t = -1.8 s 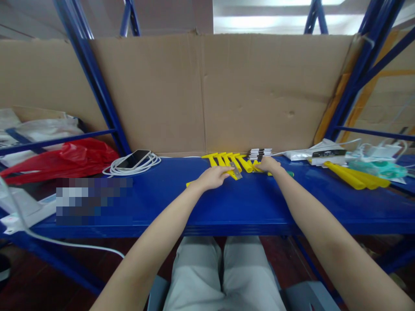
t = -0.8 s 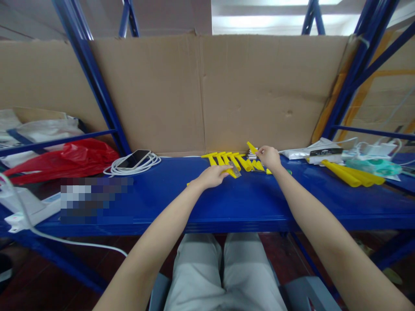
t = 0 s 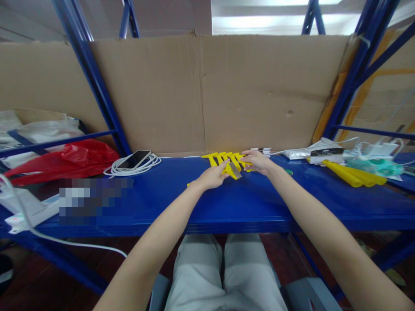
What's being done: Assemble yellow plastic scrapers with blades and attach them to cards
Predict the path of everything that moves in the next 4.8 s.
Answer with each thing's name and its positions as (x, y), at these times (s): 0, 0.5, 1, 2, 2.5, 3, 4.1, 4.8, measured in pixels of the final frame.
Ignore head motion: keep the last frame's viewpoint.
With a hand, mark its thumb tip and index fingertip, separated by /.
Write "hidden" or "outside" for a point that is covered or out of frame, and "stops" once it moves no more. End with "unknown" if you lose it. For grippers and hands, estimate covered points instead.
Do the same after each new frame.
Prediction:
small yellow blade clamp plate: (243, 160) (240, 158) (238, 160) (233, 171) (234, 171) (234, 173) stops
left hand: (228, 175)/(229, 160) (228, 176)/(228, 160) (228, 174)/(234, 169) (228, 174)/(229, 162) (228, 172)/(232, 164) (229, 174)/(232, 166) stops
right hand: (239, 159)/(240, 152) (239, 158)/(238, 152) (237, 157)/(241, 159) (232, 165)/(235, 166) (245, 153)/(245, 151) unknown

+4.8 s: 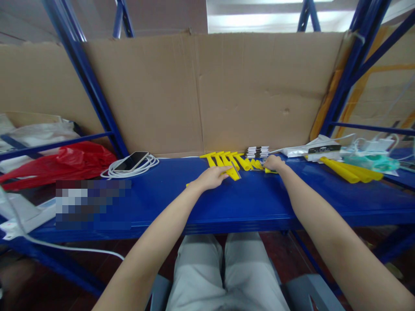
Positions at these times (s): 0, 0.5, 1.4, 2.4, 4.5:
yellow plastic scraper with blade: (222, 175) (223, 175) (224, 177) (221, 174) (208, 178)
left hand: (228, 175)/(232, 167) (229, 175)/(234, 170) (231, 178)/(236, 173) (227, 173)/(232, 167) (219, 168)/(218, 165)
right hand: (263, 165)/(264, 163) (252, 158)/(250, 160) (234, 167)/(232, 170) (233, 161)/(233, 156) (268, 163)/(267, 164)

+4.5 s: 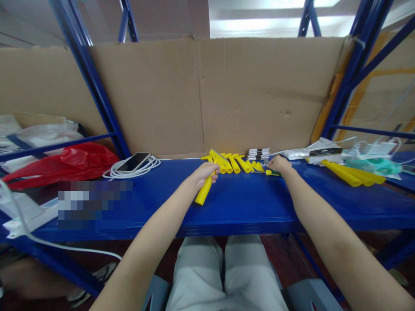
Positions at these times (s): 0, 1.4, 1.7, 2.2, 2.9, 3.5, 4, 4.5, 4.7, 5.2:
green and yellow screwdriver: (274, 173) (274, 173) (274, 173) (274, 173) (274, 173) (275, 174) (270, 170) (253, 164) stops
right hand: (269, 165)/(268, 166) (232, 162)/(232, 165) (233, 163)/(232, 166) (230, 162)/(232, 154) (228, 157)/(228, 157) (268, 174)/(271, 172) (271, 175)/(271, 171) (253, 169)/(253, 164) stops

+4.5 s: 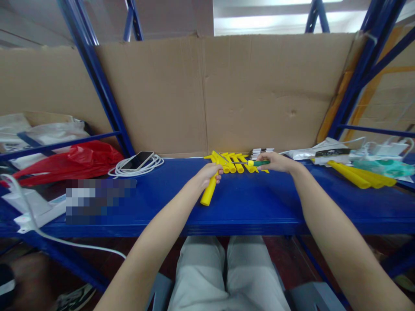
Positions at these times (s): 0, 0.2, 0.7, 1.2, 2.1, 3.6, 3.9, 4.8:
green and yellow screwdriver: (257, 163) (255, 164) (256, 164) (257, 163) (255, 162) (241, 159) stops
right hand: (257, 168)/(257, 164) (256, 170)/(255, 165) (256, 170)/(256, 165) (257, 169)/(257, 165) (255, 167)/(255, 163) (243, 162)/(242, 159) stops

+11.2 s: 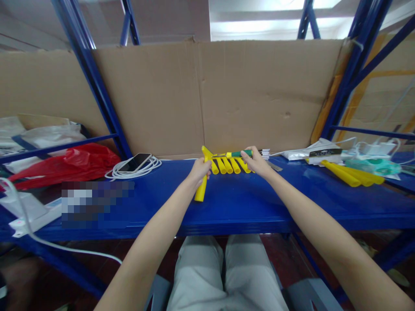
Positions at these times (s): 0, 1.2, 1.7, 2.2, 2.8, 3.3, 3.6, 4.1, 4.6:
right hand: (240, 152)/(245, 153) (238, 154)/(245, 157) (240, 152)/(246, 155) (238, 157)/(245, 158) (237, 160)/(244, 156) (237, 159)/(244, 157) (237, 160)/(244, 157) (236, 163)/(244, 156) (237, 158)/(244, 156)

